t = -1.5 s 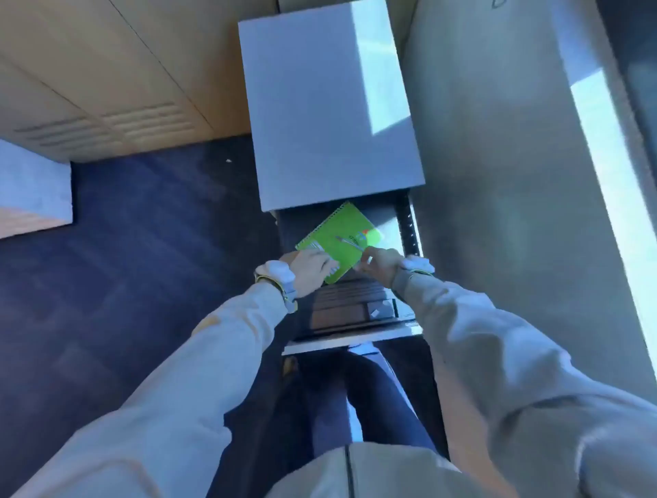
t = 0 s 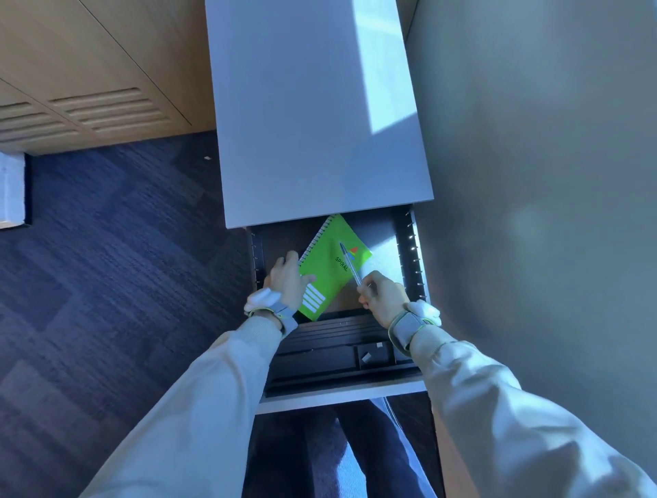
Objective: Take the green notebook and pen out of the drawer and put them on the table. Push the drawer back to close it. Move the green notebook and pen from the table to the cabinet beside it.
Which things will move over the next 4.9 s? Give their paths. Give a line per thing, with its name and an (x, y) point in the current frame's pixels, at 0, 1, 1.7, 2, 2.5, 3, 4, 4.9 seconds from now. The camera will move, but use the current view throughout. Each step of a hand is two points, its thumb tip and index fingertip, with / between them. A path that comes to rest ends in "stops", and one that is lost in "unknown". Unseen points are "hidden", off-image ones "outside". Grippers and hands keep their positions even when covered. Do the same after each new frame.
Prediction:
green spiral notebook: (328, 265) (303, 191) (302, 184) stops
ballpoint pen: (351, 266) (354, 209) (350, 177) stops
black drawer with white front: (337, 313) (337, 313) (337, 313) (337, 313) (342, 298) (340, 277) (330, 229) (327, 225)
left hand: (315, 274)/(293, 266) (300, 243)/(286, 207) (299, 246)/(275, 223) (324, 338)/(298, 330) (328, 406)/(319, 355) (324, 368)/(302, 315) (306, 237)/(301, 193) (308, 197)/(279, 171)
right hand: (362, 288)/(362, 292) (366, 226)/(365, 233) (353, 237)/(361, 240) (342, 346)/(363, 328) (358, 404)/(360, 351) (351, 358)/(386, 301) (348, 230)/(367, 172) (341, 181)/(366, 181)

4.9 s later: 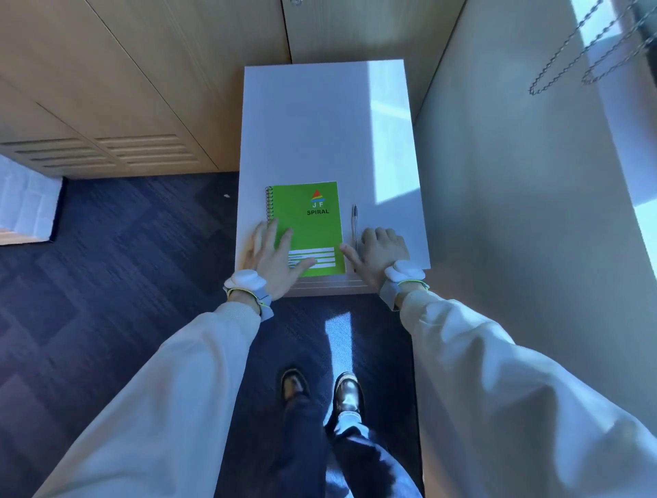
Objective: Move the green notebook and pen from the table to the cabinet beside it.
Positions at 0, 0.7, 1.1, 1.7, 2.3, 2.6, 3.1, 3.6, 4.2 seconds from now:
green spiral notebook: (305, 229) (308, 227) (284, 208) (39, 74) outside outside outside outside outside
ballpoint pen: (355, 234) (342, 232) (317, 219) (79, 51) outside outside outside outside outside
left hand: (313, 258)/(289, 230) (294, 227)/(271, 214) (260, 210)/(252, 165) (26, 108)/outside outside outside outside outside outside
right hand: (344, 246)/(369, 246) (343, 242)/(350, 254) (315, 229)/(320, 247) (75, 84)/(102, 101) outside outside outside outside outside

